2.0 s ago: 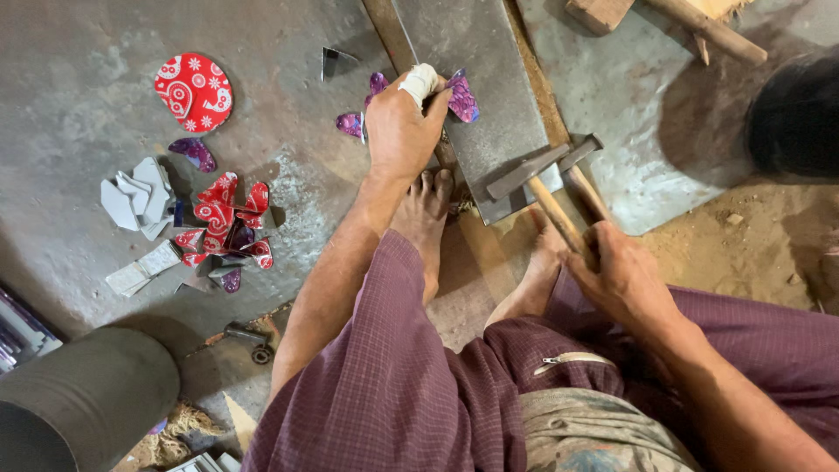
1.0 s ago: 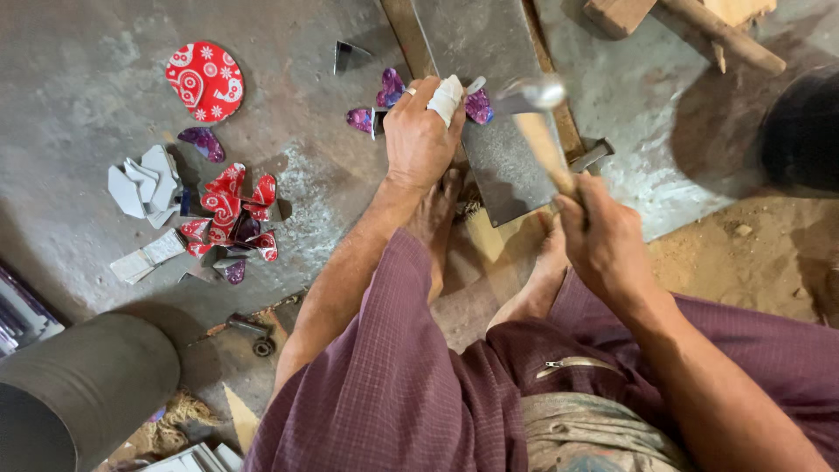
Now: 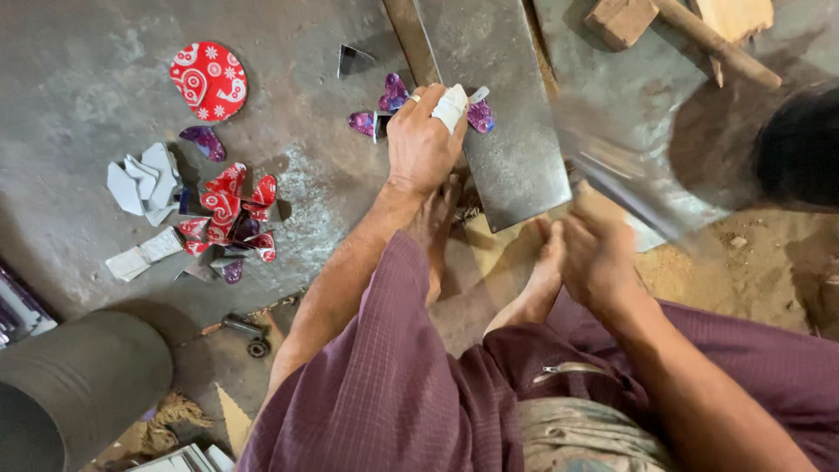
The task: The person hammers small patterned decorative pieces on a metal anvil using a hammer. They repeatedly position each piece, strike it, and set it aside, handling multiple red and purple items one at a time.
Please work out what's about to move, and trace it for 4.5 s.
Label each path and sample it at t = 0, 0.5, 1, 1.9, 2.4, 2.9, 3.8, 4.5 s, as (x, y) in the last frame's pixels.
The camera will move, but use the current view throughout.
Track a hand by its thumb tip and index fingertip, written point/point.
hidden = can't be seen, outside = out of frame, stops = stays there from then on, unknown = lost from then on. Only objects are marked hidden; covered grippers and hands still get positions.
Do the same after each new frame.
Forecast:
wooden-handled steel hammer: (596, 203) (574, 239) (572, 245) (572, 245) (572, 245) (572, 245) (567, 176) (562, 176)
purple patterned metal piece: (480, 113) (272, 143) (232, 143) stops
blue floral metal piece: (353, 59) (353, 59) (375, 70) (416, 91) (476, 124) (467, 94) (485, 116) (486, 116)
left hand: (465, 111)/(461, 97) (262, 136)/(222, 125) (344, 51)/(337, 50) (398, 88)/(407, 79) (455, 114)/(460, 111) (459, 89)/(442, 82) (476, 109)/(465, 102) (471, 110)/(466, 105)
right hand: (570, 203)/(582, 205) (603, 241)/(595, 233) (596, 217)/(586, 222) (488, 122)/(492, 118) (485, 147)/(498, 149) (558, 157)/(566, 150) (579, 227)/(587, 213) (571, 220)/(584, 197)

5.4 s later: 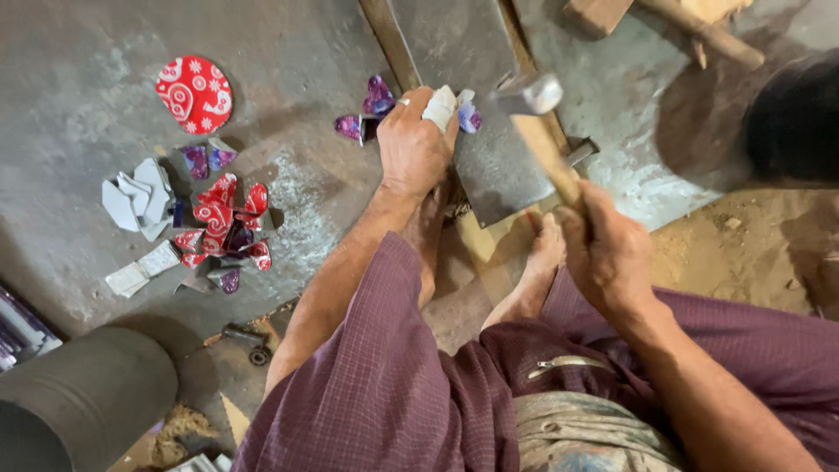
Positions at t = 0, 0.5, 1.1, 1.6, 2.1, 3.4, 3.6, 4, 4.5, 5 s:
wooden-handled steel hammer: (552, 163) (531, 171) (627, 206) (566, 245) (573, 250) (573, 250) (573, 250) (573, 250) (570, 227) (555, 175)
blue floral metal piece: (468, 113) (466, 111) (468, 115) (476, 121) (432, 94) (410, 87) (412, 83) (446, 73) (462, 98) (467, 105)
left hand: (456, 111)/(448, 102) (455, 112)/(449, 100) (458, 111)/(450, 105) (464, 102)/(466, 88) (425, 91)/(416, 84) (402, 92)/(385, 84) (401, 88)/(384, 78) (432, 73)/(418, 58) (451, 92)/(442, 86) (457, 99)/(447, 97)
right hand: (565, 210)/(577, 184) (548, 216)/(559, 196) (585, 221)/(592, 218) (595, 240)/(583, 233) (549, 151)/(540, 153) (471, 113)/(477, 117) (458, 119)/(474, 116) (542, 113)/(533, 103) (575, 265)/(591, 251) (574, 222)/(582, 214)

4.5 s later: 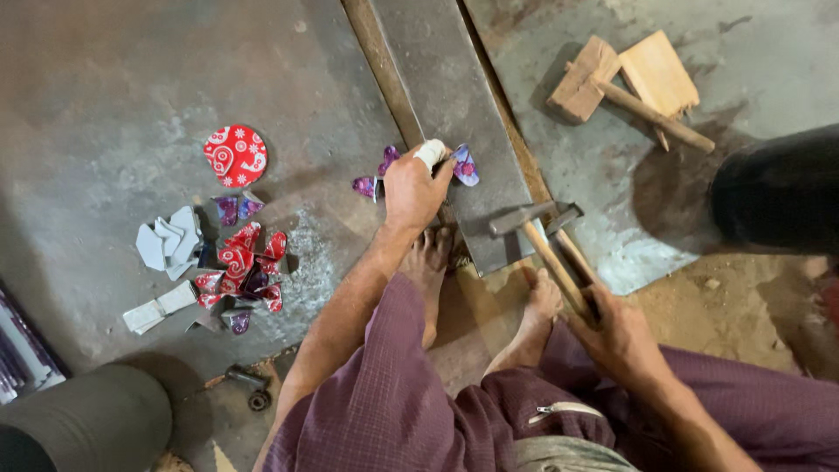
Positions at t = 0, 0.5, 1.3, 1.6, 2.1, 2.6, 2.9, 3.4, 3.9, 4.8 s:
wooden-handled steel hammer: (554, 267) (536, 219) (521, 222) (589, 218) (530, 275) (513, 216) stops
blue floral metal piece: (464, 165) (468, 171) (465, 168) (468, 172) (291, 204) (231, 205) stops
dark purple metal piece: (364, 186) (364, 186) (364, 186) (364, 186) (364, 186) (364, 186) (376, 191) (381, 212) (376, 193) (442, 230)
purple and blue metal piece: hidden hidden hidden hidden hidden hidden hidden (388, 216) (403, 219) (440, 226)
left hand: (455, 161)/(447, 155) (460, 166)/(451, 165) (458, 173)/(451, 166) (459, 167)/(450, 166) (286, 200)/(266, 195) (377, 189)/(362, 186) (372, 187)/(364, 179) (377, 204)/(367, 206) (365, 198)/(360, 201) (436, 249)/(435, 230)
right hand: (568, 317)/(582, 304) (563, 274)/(571, 268) (542, 277)/(539, 288) (588, 277)/(585, 285) (565, 304)/(563, 310) (577, 288)/(567, 282) (553, 261)/(551, 261) (475, 192)/(477, 184) (444, 223)/(447, 218) (454, 228)/(451, 231)

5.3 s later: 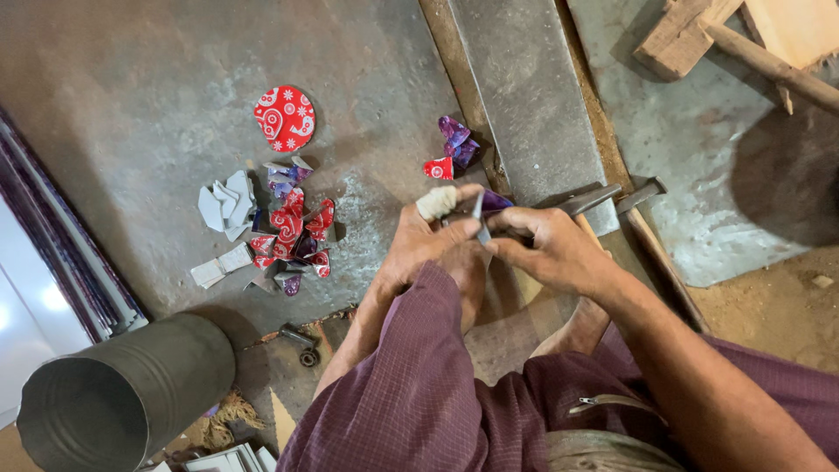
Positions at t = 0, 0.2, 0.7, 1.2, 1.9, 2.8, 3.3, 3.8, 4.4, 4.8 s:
wooden-handled steel hammer: (586, 226) (586, 226) (586, 226) (586, 226) (586, 226) (586, 226) (622, 258) (618, 218) (589, 212) (622, 206)
dark purple metal piece: (492, 203) (424, 171) (477, 142) (549, 205) (536, 216) (465, 207) hidden hidden hidden hidden
purple and blue metal piece: (480, 220) (470, 222) (393, 236) stops
red patterned metal piece: (439, 168) (439, 168) (439, 168) (439, 168) (439, 168) (458, 147) (530, 146) (530, 155) stops
left hand: (474, 223)/(477, 187) (403, 179)/(411, 159) (471, 145)/(473, 138) (541, 232)/(542, 194) (526, 266)/(533, 195) (454, 153)/(455, 142) (515, 138)/(505, 133) (515, 151)/(510, 138) stops
right hand: (492, 246)/(492, 232) (489, 231)/(489, 223) (605, 260)/(622, 242) (563, 217)/(569, 204) (529, 250)/(533, 222) (540, 238)/(547, 221) (617, 300)/(640, 294) (627, 268)/(636, 254) (609, 264)/(621, 245) (636, 267)/(647, 264)

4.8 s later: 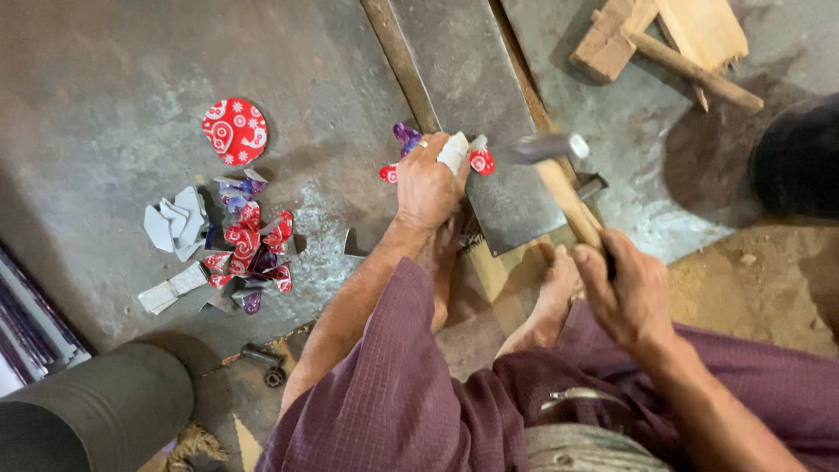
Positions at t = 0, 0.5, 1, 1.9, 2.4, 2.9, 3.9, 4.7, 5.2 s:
wooden-handled steel hammer: (569, 199) (573, 245) (579, 269) (579, 269) (576, 246) (553, 201) (649, 230) (571, 269) (571, 269)
purple and blue metal piece: (353, 245) (353, 245) (353, 245) (353, 245) (353, 245) (353, 245) (353, 245) (348, 245) (359, 188)
red patterned metal piece: (480, 157) (478, 159) (475, 160) (461, 126) (477, 146) (479, 150) (479, 152) (282, 226) (282, 226)
left hand: (470, 158)/(463, 146) (464, 151)/(468, 139) (466, 152)/(459, 141) (453, 124)/(443, 122) (466, 141)/(456, 138) (467, 147)/(460, 142) (469, 146)/(461, 142) (357, 241)/(332, 234) (357, 201)/(357, 190)
right hand: (587, 257)/(597, 253) (587, 283)/(585, 304) (594, 227)/(585, 220) (513, 147)/(511, 149) (581, 281)/(602, 273) (566, 237)/(573, 216) (603, 250)/(601, 263) (617, 243)/(602, 233) (567, 213)/(562, 220)

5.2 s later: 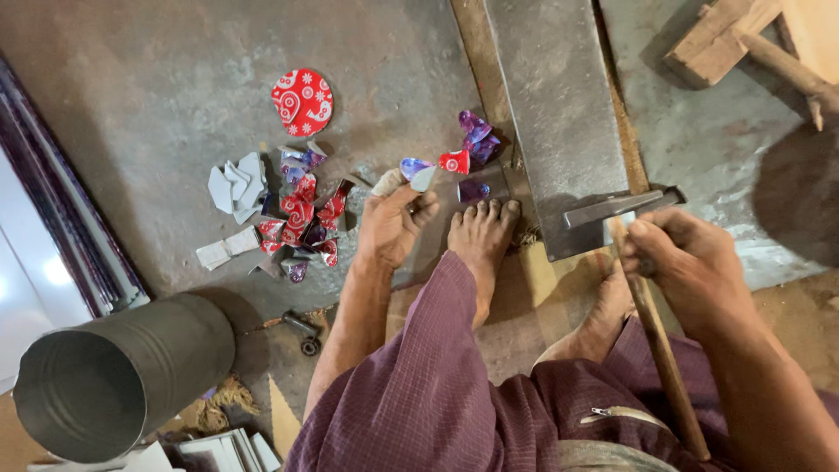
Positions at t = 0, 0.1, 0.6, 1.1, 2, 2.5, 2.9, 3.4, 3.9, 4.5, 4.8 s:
wooden-handled steel hammer: (640, 288) (640, 288) (640, 288) (640, 288) (640, 288) (640, 288) (632, 264) (637, 211) (634, 214) (666, 207) (631, 213)
purple and blue metal piece: (418, 173) (428, 165) (464, 142) (488, 157) (534, 155) (543, 146) (551, 144) (552, 151) stops
left hand: (412, 186)/(413, 175) (422, 178)/(425, 167) (456, 150)/(465, 145) (472, 160)/(479, 152) (515, 155)/(522, 145) (525, 143)/(518, 134) (532, 141)/(524, 133) (534, 145)/(528, 141) stops
right hand: (637, 226)/(628, 232) (613, 210)/(608, 216) (567, 161)/(568, 158) (555, 164)/(570, 157) (551, 167)/(553, 179) (595, 171)/(595, 170) (625, 308)/(657, 300) (641, 266)/(652, 251) (632, 263)/(642, 252) (654, 255)/(675, 242) (642, 258)/(647, 243)

